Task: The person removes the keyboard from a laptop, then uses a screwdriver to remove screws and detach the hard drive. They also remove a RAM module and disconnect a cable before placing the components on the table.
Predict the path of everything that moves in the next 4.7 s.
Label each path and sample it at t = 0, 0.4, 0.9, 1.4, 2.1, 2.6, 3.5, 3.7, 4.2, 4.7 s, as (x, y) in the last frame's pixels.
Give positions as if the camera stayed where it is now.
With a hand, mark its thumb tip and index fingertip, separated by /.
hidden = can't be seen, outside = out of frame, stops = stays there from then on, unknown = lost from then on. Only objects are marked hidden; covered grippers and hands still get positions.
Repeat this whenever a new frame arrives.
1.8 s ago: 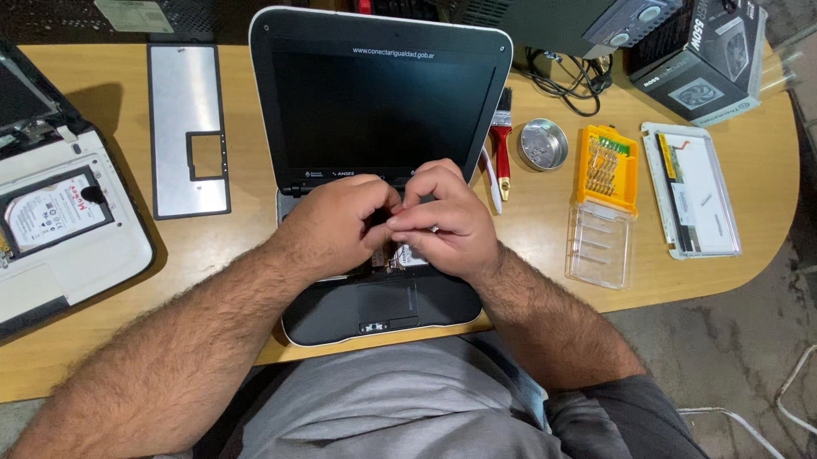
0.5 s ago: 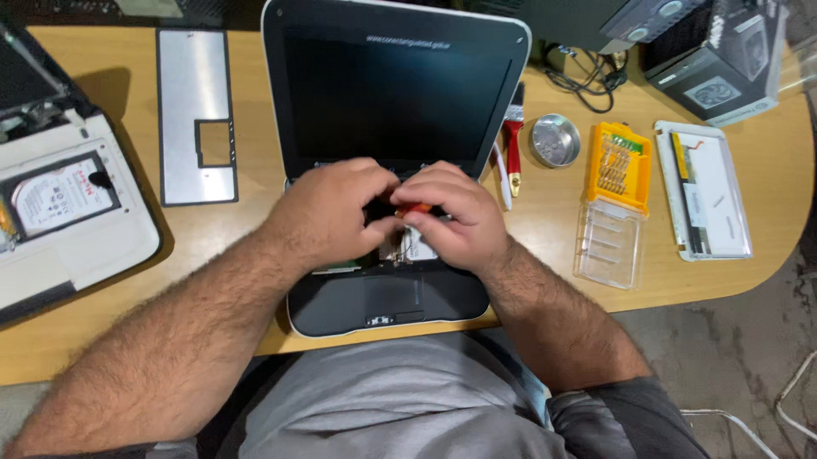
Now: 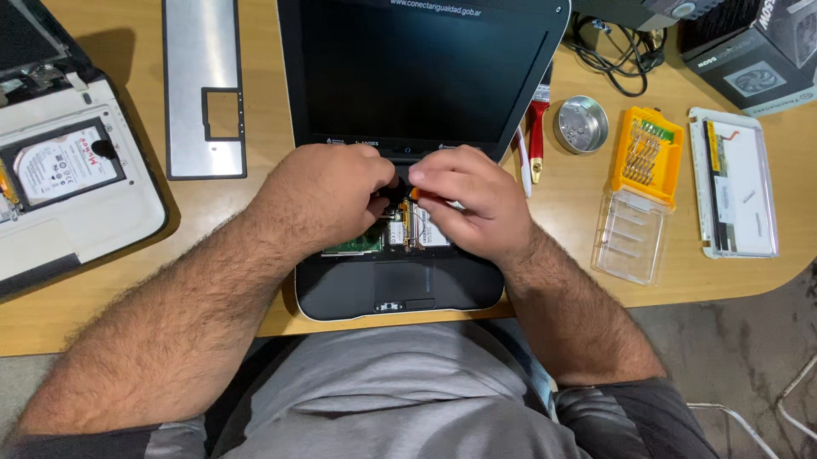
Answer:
red and orange screwdriver: (420, 195) (427, 192) (423, 193) (423, 193) (424, 194) (424, 194) (480, 199) (494, 186) (523, 159) (646, 117)
left hand: (381, 205)/(377, 192) (381, 203)/(377, 193) (378, 204)/(377, 194) (379, 205)/(377, 195) (375, 207)/(377, 194) (374, 207)/(375, 194) (420, 196)/(419, 200) (420, 202)/(423, 208) (420, 199)/(425, 187) (399, 191)/(404, 174)
right hand: (423, 197)/(410, 175) (431, 192)/(419, 171) (430, 193)/(410, 177) (432, 195)/(411, 178) (430, 193)/(413, 177) (431, 195)/(414, 180) (447, 201)/(451, 188) (421, 207)/(413, 200) (503, 148)/(496, 143) (618, 104)/(622, 100)

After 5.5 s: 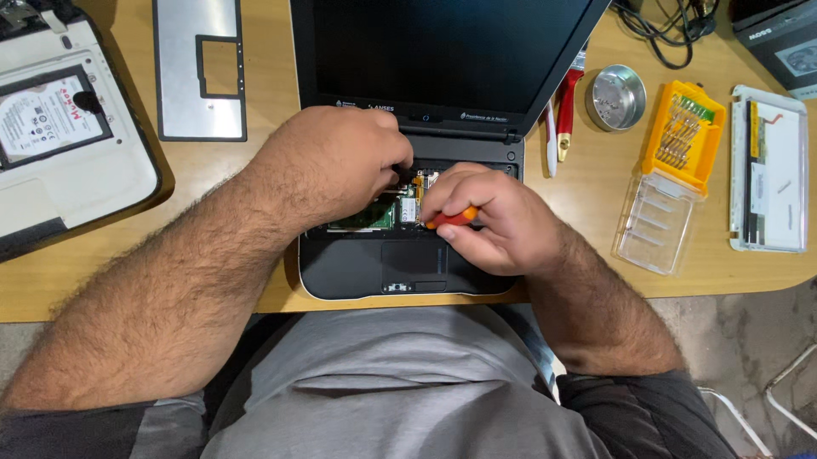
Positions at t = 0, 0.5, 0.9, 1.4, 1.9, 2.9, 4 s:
red and orange screwdriver: (454, 217) (452, 222) (451, 224) (446, 226) (440, 228) hidden hidden
left hand: (392, 173)/(393, 169) (392, 174)/(391, 167) (393, 174)/(396, 165) (391, 175)/(397, 170) (398, 188)/(401, 176) (444, 245)/(432, 219) (443, 240)/(428, 219)
right hand: (438, 227)/(443, 212) (435, 233)/(437, 220) (433, 236)/(437, 223) (452, 245)/(432, 227) (457, 223)/(442, 223) (443, 240)/(438, 227) (439, 255)/(430, 233)

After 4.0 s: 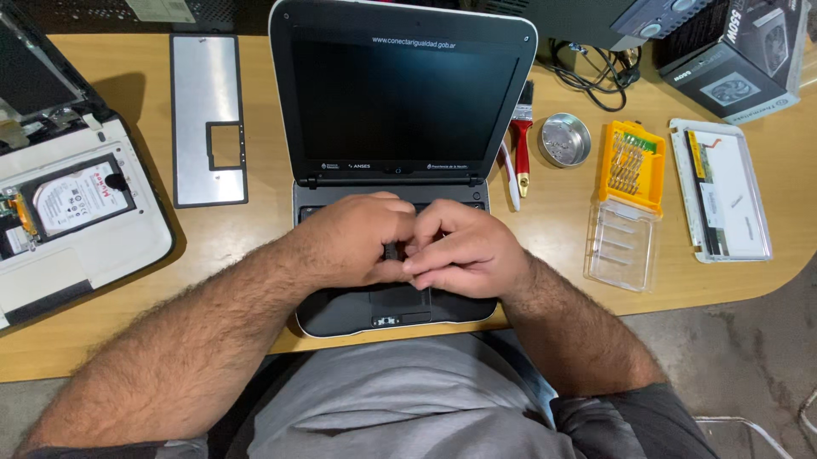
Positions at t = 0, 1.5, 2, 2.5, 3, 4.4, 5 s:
red and orange screwdriver: hidden hidden (419, 257) (415, 258) (482, 213) (605, 140) (509, 197)
left hand: (421, 275)/(406, 257) (382, 244)/(389, 228) (388, 261)/(395, 249) (389, 263)/(394, 251) (402, 254)/(394, 250) (383, 200)/(387, 185) (364, 216)/(373, 214)
right hand: (413, 285)/(404, 267) (413, 273)/(400, 267) (425, 260)/(415, 252) (423, 259)/(415, 253) (466, 226)/(474, 216) (589, 144)/(585, 136) (497, 205)/(518, 192)

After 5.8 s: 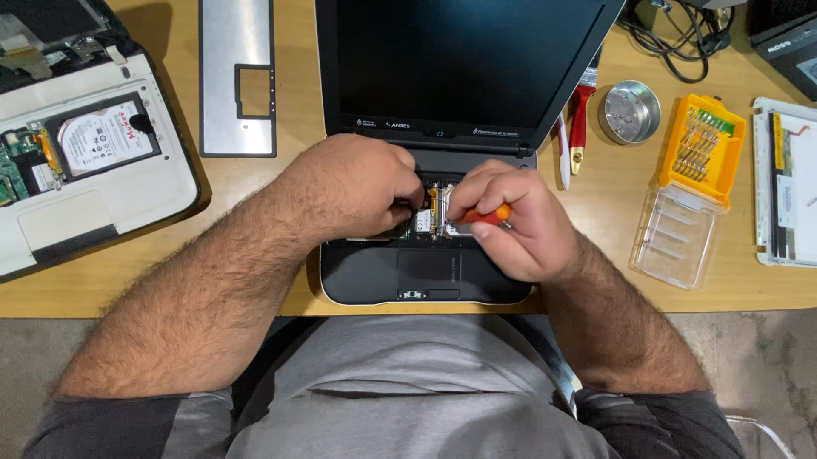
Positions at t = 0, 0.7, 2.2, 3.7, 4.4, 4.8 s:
red and orange screwdriver: (485, 215) (467, 227) (452, 230) (456, 230) (443, 231) (458, 223)
left hand: (404, 213)/(411, 211) (405, 216)/(412, 210) (454, 249)/(449, 225) (452, 244)/(442, 229) (415, 203)/(416, 199) (416, 228)/(419, 212)
right hand: (471, 219)/(481, 208) (451, 236)/(458, 228) (457, 257)/(445, 251) (462, 243)/(440, 220) (445, 248)/(443, 238) (466, 230)/(463, 222)

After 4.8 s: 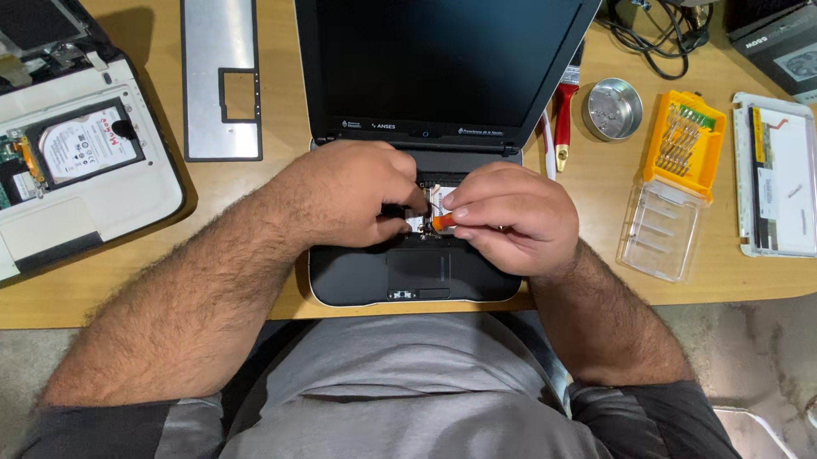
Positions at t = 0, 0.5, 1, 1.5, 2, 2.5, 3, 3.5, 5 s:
red and orange screwdriver: (446, 222) (461, 209) hidden hidden hidden hidden hidden hidden (768, 212)
small wireless card with white label: (415, 223) (415, 223) (415, 223) (415, 223) (415, 223) (415, 222) (416, 222) (436, 199) (739, 191)
left hand: (405, 228)/(409, 211) (424, 225)/(416, 218) (410, 214)/(407, 214) (408, 215)/(406, 216) (411, 224)/(411, 223) (405, 218)/(396, 218) (410, 212)/(404, 210) (430, 194)/(427, 191) (432, 197)/(434, 191)
right hand: (453, 228)/(451, 220) (476, 219)/(480, 208) (435, 229)/(432, 218) (425, 228)/(435, 225) (427, 230)/(433, 227) (427, 232)/(425, 204) (423, 228)/(423, 204) (431, 218)/(438, 188) (732, 204)/(745, 195)

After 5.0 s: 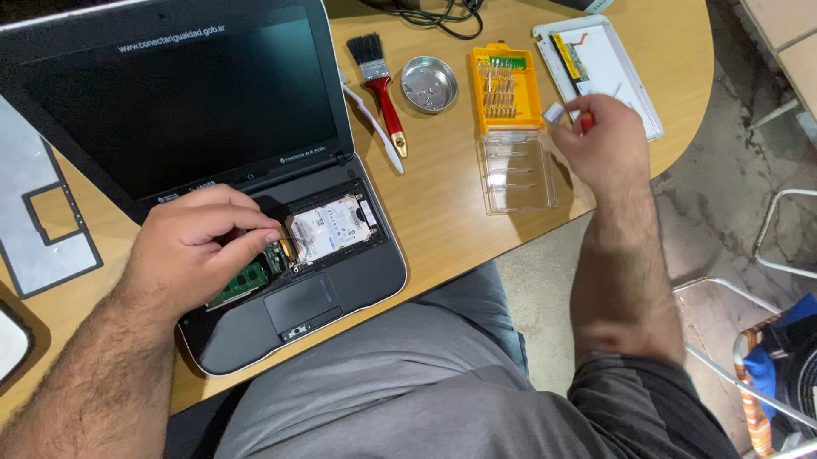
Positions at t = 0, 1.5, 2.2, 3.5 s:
red and orange screwdriver: (586, 121) hidden (563, 82) hidden
small wireless card with white label: (554, 113) (518, 101) stops
left hand: (276, 234)/(276, 227) (313, 280)/(305, 280) (286, 241)/(284, 216) (109, 202)/(128, 206)
right hand: (557, 126)/(565, 114) (305, 273)/(300, 265) (555, 93)/(549, 100) (410, 288)/(401, 252)

